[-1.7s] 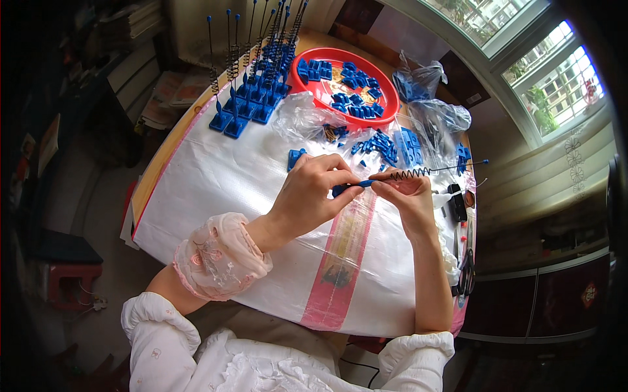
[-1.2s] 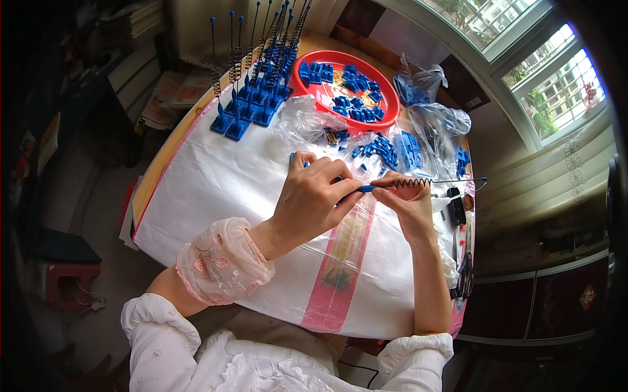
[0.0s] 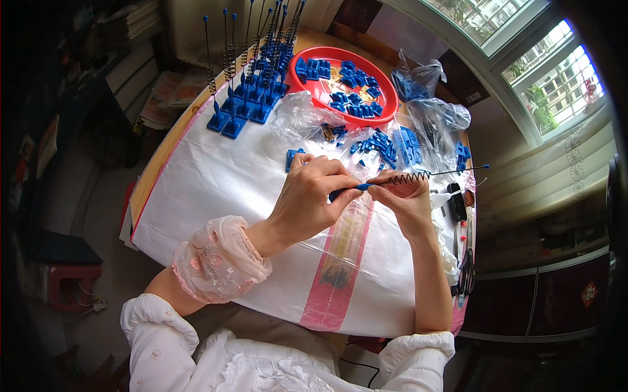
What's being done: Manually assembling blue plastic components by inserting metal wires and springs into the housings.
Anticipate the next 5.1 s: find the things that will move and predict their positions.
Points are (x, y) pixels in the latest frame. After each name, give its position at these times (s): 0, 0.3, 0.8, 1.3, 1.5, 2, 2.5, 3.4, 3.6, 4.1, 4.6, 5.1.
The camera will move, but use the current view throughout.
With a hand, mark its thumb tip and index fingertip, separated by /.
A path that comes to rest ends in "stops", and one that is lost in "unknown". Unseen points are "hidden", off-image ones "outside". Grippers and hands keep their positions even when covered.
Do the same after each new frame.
blue plastic base: (339, 193) (340, 194) (339, 194) (339, 197) (339, 197) (337, 195) (336, 195) (339, 205) (341, 209) stops
black coiled spring wire with blue tip: (421, 176) (421, 177) (421, 178) (421, 181) (421, 181) (418, 174) (416, 172) (410, 168) (410, 167) (404, 167) stops
left hand: (358, 194)/(356, 188) (358, 194)/(356, 189) (358, 195)/(356, 189) (358, 196)/(357, 188) (358, 196)/(356, 189) (358, 195)/(352, 193) (359, 196)/(353, 193) (358, 200)/(359, 200) (358, 199)/(360, 200) (353, 199)/(359, 203) stops
right hand: (371, 191)/(371, 180) (370, 192)/(371, 181) (370, 192)/(370, 183) (370, 194)/(370, 185) (370, 194)/(371, 184) (369, 192)/(369, 185) (370, 192)/(368, 184) (367, 191)/(365, 187) (367, 191)/(365, 186) (363, 194)/(361, 189) (363, 194)/(362, 192) (364, 194)/(362, 195)

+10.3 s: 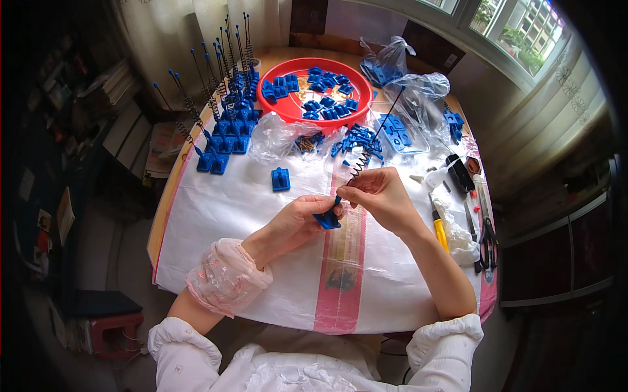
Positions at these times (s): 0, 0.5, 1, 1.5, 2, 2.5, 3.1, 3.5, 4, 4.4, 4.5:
blue plastic base: (328, 219) (320, 206) (318, 195) (320, 194) (320, 195) (320, 198) stops
black coiled spring wire with blue tip: (368, 152) (386, 158) (390, 168) stops
left hand: (332, 195)/(337, 211) (334, 196)/(338, 201) (331, 192)/(325, 189) (331, 194)/(326, 190) (331, 194)/(326, 189) (332, 196)/(328, 191) stops
right hand: (341, 191)/(341, 197) (341, 189)/(338, 187) (341, 187)/(338, 182) (342, 189)/(340, 183) stops

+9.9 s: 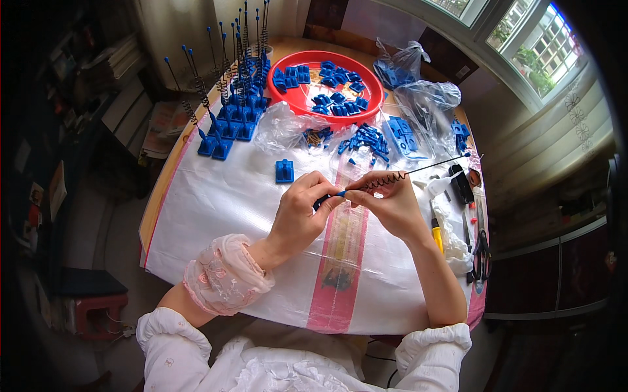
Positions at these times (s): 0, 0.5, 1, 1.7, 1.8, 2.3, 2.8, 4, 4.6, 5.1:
black coiled spring wire with blue tip: hidden hidden hidden (400, 175) (400, 175) (400, 175) (400, 175) (401, 175) (400, 175) (397, 160)

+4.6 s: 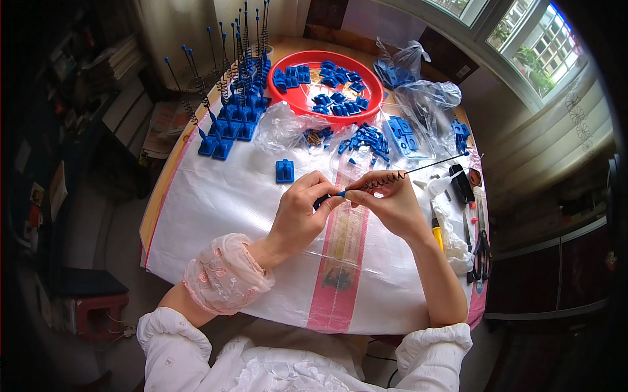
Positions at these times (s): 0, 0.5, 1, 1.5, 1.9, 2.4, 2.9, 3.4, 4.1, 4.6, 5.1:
blue plastic base: (321, 201) (328, 206) (332, 213) (329, 204) (329, 202) (328, 202) (328, 203) (328, 205) (330, 212) stops
black coiled spring wire with blue tip: (400, 174) (397, 160) (393, 156) (398, 153) (400, 155) (401, 157) stops
left hand: (340, 200)/(339, 195) (346, 199)/(347, 204) (345, 198)/(354, 204) (347, 197)/(351, 194) (345, 197)/(349, 195) (346, 197)/(353, 196) (345, 197)/(353, 198) (345, 198)/(351, 199) stops

